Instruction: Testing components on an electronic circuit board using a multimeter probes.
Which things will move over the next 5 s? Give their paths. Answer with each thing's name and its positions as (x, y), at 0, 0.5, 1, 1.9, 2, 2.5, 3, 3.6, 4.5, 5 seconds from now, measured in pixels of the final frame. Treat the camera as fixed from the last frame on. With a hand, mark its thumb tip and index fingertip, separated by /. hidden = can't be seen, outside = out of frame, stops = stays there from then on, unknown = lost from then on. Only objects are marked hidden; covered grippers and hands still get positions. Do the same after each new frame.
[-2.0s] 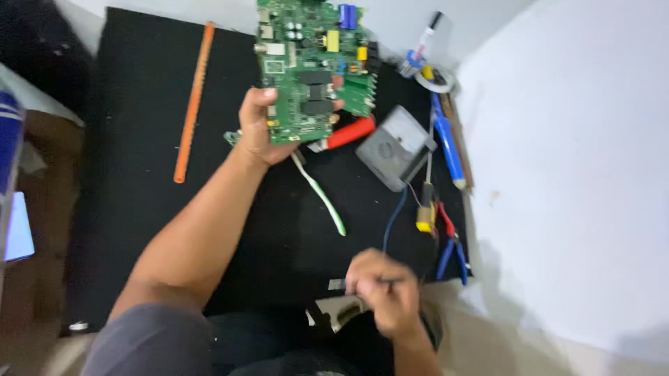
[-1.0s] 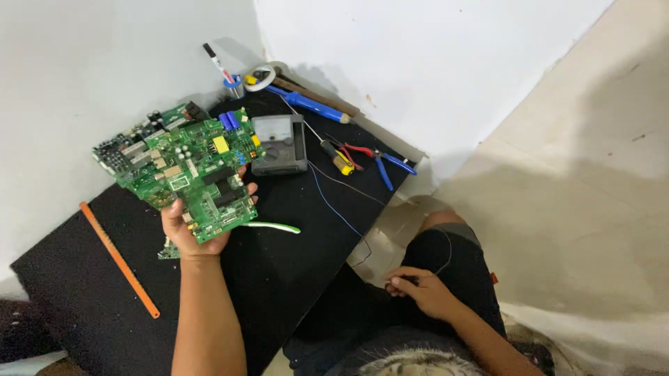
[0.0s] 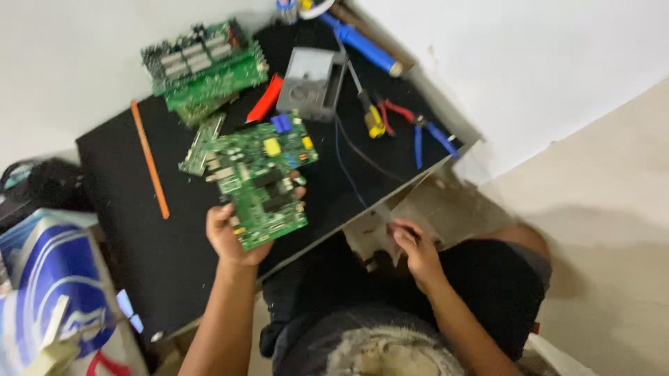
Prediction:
green circuit board with yellow transformer and blue capacitors: (261, 178) (268, 216) (269, 211) (274, 197) stops
red multimeter probe: hidden hidden hidden hidden hidden (294, 257) (234, 147) (246, 149) (241, 170) (255, 169)
black multimeter probe: (406, 233) (405, 275) (397, 261) (415, 238) (421, 230) (430, 224) (420, 249) (400, 223) (338, 199) (339, 194)
left hand: (227, 207)/(260, 163) (249, 234)/(267, 212) (249, 224)/(261, 212) (388, 296)/(379, 236) (390, 296)/(392, 257) (302, 259)/(301, 255) (244, 145)/(249, 129) (256, 149)/(259, 138) (247, 171)/(251, 165) (263, 174)/(264, 167)
right hand: (395, 230)/(395, 221) (383, 286)/(392, 271) (383, 260)/(387, 258) (419, 244)/(414, 241) (431, 235)/(425, 228) (438, 230)/(433, 220) (408, 250)/(399, 241) (381, 223)/(376, 219) (329, 195)/(330, 194) (329, 193)/(332, 190)

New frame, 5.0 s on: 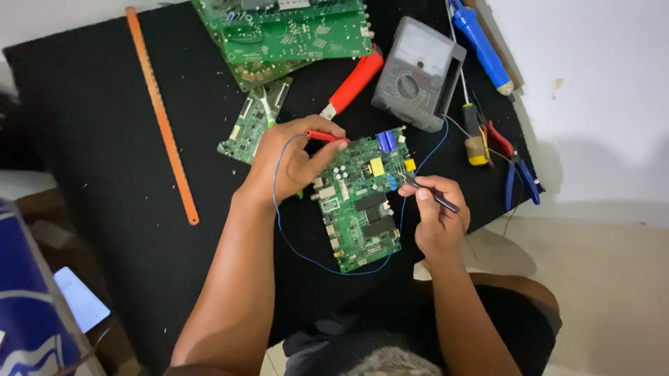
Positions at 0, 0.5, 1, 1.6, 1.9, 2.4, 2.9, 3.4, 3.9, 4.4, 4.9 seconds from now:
red multimeter probe: (326, 137) (324, 133) (322, 138) (327, 144) (326, 144) (325, 144) (326, 143) (326, 141) (329, 137) (337, 145) (337, 147)
black multimeter probe: (432, 194) (429, 193) (433, 181) (421, 177) (412, 181) (403, 178) (410, 180) (412, 179) (408, 172) (396, 176) (395, 176)
left hand: (341, 149)/(341, 137) (336, 143)/(335, 134) (335, 153)/(333, 140) (337, 155)/(336, 145) (336, 158)/(336, 150) (337, 159)/(336, 149) (340, 158)/(338, 147) (339, 157)/(340, 145) (341, 151)/(340, 142) (350, 155)/(350, 147) (352, 157)/(350, 151)
right hand: (419, 190)/(417, 183) (419, 188)/(422, 181) (420, 174)/(421, 169) (413, 175)/(415, 170) (405, 178)/(403, 173) (392, 174)/(392, 165) (396, 174)/(394, 166) (398, 170)/(394, 162) (398, 167)/(395, 158) (388, 174)/(384, 163) (390, 175)/(386, 164)

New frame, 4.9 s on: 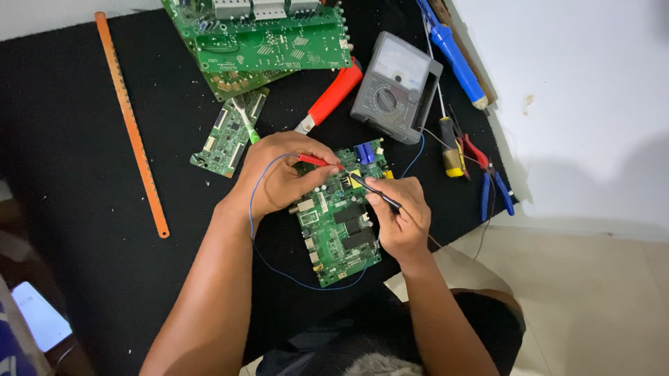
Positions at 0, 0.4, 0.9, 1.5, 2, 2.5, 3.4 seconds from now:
red multimeter probe: (317, 161) (317, 161) (318, 159) (330, 168) (280, 126) (206, 82) (150, 90)
black multimeter probe: (376, 191) (377, 191) (406, 187) (406, 191) (409, 189) (427, 198) (274, 170)
green and white toothbrush: (249, 126) (249, 126) (249, 126) (249, 126) (249, 126) (249, 126) (256, 165)
left hand: (332, 172)/(330, 165) (333, 173)/(331, 165) (333, 169)/(333, 162) (340, 170)/(342, 166) (301, 130)/(300, 114) (188, 89)/(202, 69) (124, 105)/(125, 83)
right hand: (370, 190)/(367, 179) (369, 190)/(367, 179) (400, 185)/(395, 176) (395, 185)/(397, 181) (399, 186)/(401, 181) (417, 193)/(422, 167) (258, 210)/(257, 183)

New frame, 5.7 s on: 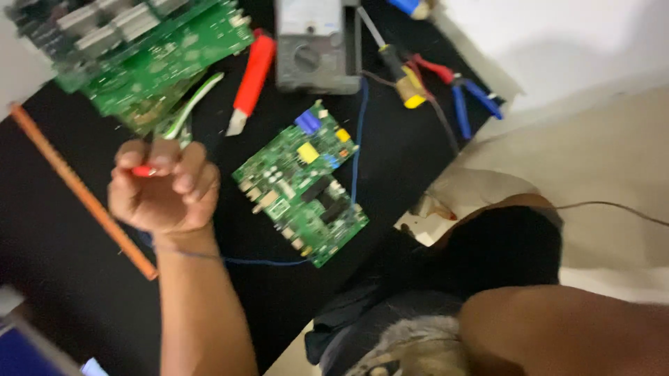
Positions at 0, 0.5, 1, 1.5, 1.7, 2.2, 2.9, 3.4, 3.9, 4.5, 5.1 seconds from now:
red multimeter probe: (143, 170) (169, 151) (191, 135) (225, 127) (228, 129) (241, 129) (243, 130) (245, 139) (250, 138) (256, 136) (257, 133)
black multimeter probe: hidden hidden hidden (322, 122) (338, 123) (345, 132) (340, 127) (344, 130) (338, 131) (341, 131) (345, 131)
red utility knife: (251, 81) (251, 81) (251, 81) (227, 69) (212, 70) stops
left hand: (124, 175)/(126, 164) (134, 183)/(149, 162) (184, 148)/(188, 125) (242, 129)/(239, 117) (247, 132)/(245, 122) (257, 136)/(257, 125) (261, 135)/(256, 123) (262, 141)/(260, 134) (267, 143)/(263, 135) (272, 140)/(270, 130) (275, 139)/(271, 128)

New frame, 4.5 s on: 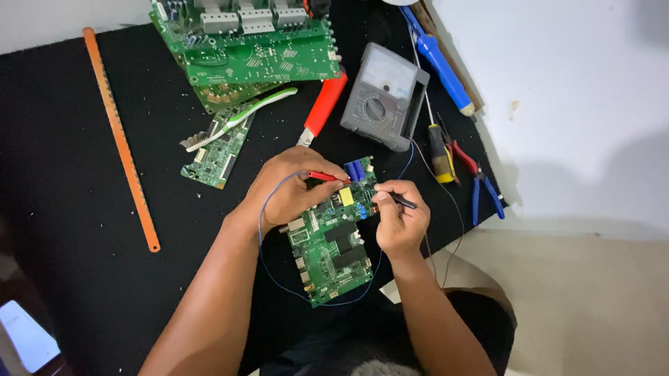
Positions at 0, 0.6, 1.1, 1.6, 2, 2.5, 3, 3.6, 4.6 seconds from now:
black multimeter probe: (398, 198) (400, 199) (396, 202) (397, 201) (395, 202) (389, 203) (384, 204) (385, 204) (399, 201)

